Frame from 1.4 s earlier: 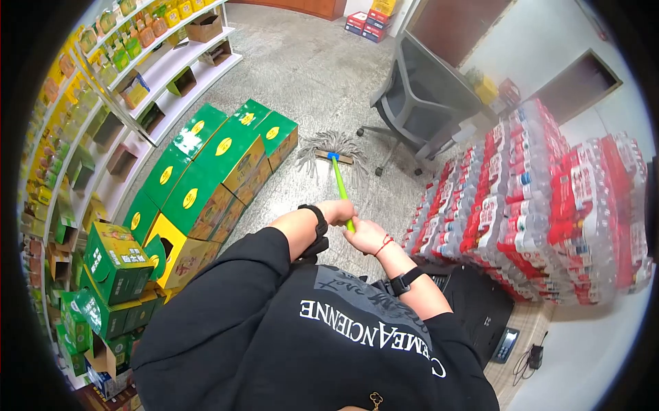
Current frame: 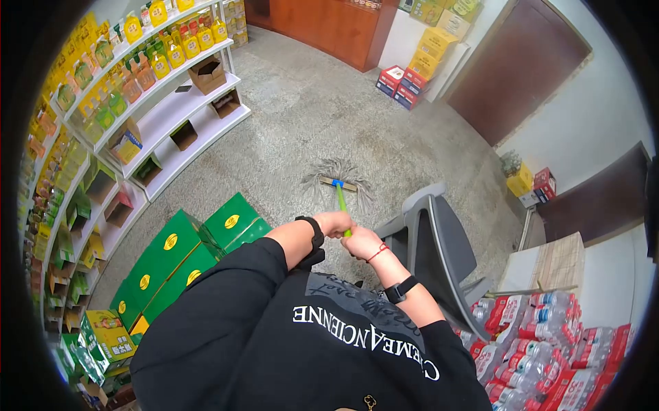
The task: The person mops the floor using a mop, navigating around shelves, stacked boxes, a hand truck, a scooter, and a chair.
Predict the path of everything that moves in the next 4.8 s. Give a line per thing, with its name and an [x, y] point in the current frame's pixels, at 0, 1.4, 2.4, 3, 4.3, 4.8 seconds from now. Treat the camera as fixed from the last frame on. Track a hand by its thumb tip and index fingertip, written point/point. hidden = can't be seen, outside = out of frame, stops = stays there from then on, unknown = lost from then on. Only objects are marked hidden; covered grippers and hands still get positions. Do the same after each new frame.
string mop with green handle: [339, 191] [349, 52] [332, 25] [325, 15] [295, 5] [281, 4]
left hand: [354, 227]/[349, 233] [367, 77]/[363, 79] [355, 40]/[355, 43] [348, 26]/[347, 28] [314, 9]/[313, 11] [297, 8]/[297, 10]
right hand: [345, 238]/[347, 237] [364, 67]/[365, 71] [357, 27]/[355, 28] [351, 16]/[349, 16] [320, 2]/[317, 3] outside/[300, 1]

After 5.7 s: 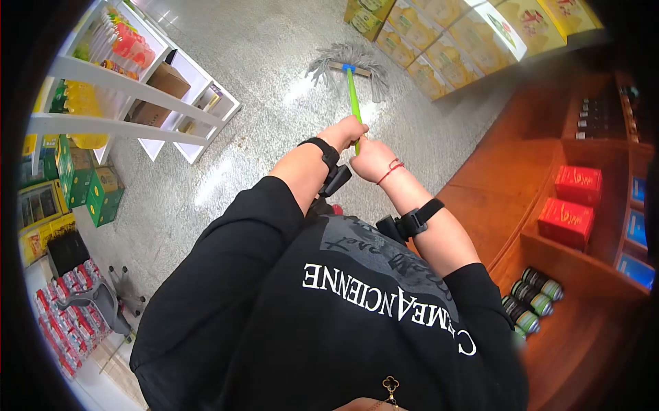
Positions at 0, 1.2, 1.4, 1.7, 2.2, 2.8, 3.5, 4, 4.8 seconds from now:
string mop with green handle: [350, 80] outside outside outside outside outside outside outside hidden
left hand: [368, 127]/[362, 133] outside outside outside outside outside outside outside outside
right hand: [360, 156]/[361, 146] outside outside outside outside outside outside outside unknown

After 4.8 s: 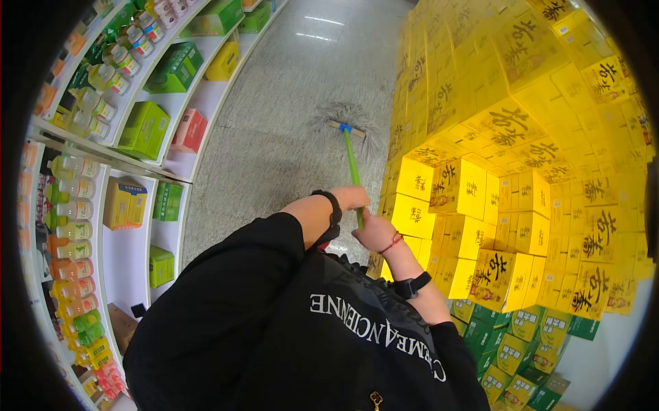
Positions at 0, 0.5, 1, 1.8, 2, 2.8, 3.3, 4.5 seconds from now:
string mop with green handle: [348, 139] [362, 92] [361, 36] [378, 2] outside outside outside outside
left hand: [367, 203]/[359, 207] [387, 151]/[378, 154] [389, 77]/[380, 81] [396, 34]/[389, 37] [400, 28]/[392, 31] outside outside outside
right hand: [355, 231]/[366, 210] [384, 162]/[390, 148] [383, 76]/[386, 70] [395, 19]/[397, 22] [399, 14]/[401, 16] outside outside outside

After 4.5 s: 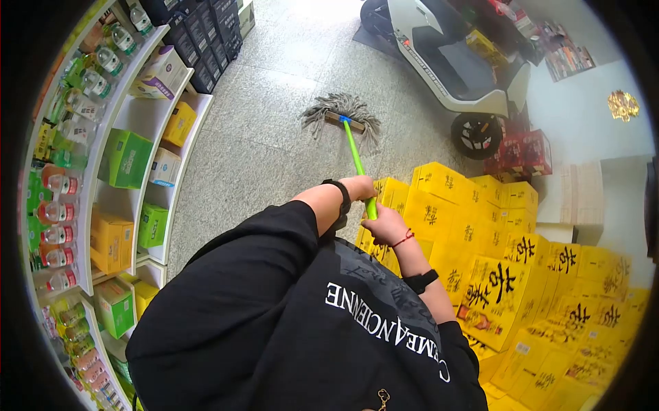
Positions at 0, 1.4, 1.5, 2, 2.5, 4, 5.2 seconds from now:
string mop with green handle: [348, 130] [372, 11] [364, 6] outside outside [252, 20] [147, 156]
left hand: [379, 196]/[365, 200] [410, 48]/[404, 53] [407, 39]/[402, 44] [396, 2]/[390, 8] outside outside/[266, 12] [153, 127]/[161, 126]
right hand: [366, 222]/[371, 213] [424, 47]/[420, 46] [421, 39]/[415, 36] [412, 3]/outside outside outside [162, 82]/[159, 93]

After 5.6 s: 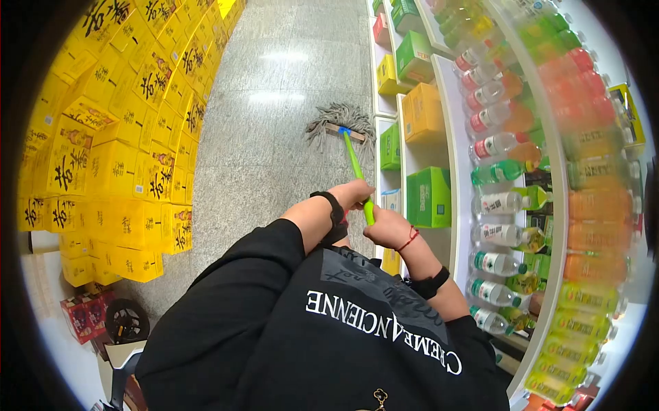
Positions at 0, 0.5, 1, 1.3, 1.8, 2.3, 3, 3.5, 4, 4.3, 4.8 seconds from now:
string mop with green handle: [348, 142] [372, 58] [359, 18] outside outside outside outside outside outside outside outside
left hand: [374, 187]/[368, 199] [386, 100]/[380, 110] [376, 54]/[370, 60] [363, 21]/[356, 24] outside/[350, 0] outside outside outside outside outside outside
right hand: [368, 228]/[370, 219] [389, 107]/[391, 109] [377, 49]/[381, 53] [358, 11]/[362, 15] outside outside outside outside outside outside outside

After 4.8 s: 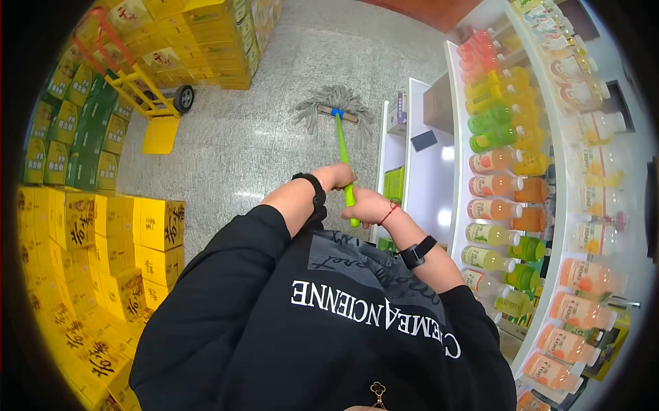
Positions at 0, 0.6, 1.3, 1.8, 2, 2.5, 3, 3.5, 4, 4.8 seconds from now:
string mop with green handle: [339, 124] [360, 54] [387, 5] outside outside outside outside outside outside [465, 4]
left hand: [358, 176]/[345, 184] [372, 100]/[361, 108] [390, 36]/[382, 40] [377, 1]/[371, 4] outside outside outside outside outside outside
right hand: [345, 216]/[352, 202] [361, 110]/[362, 107] [388, 21]/[391, 28] outside outside outside outside outside outside outside

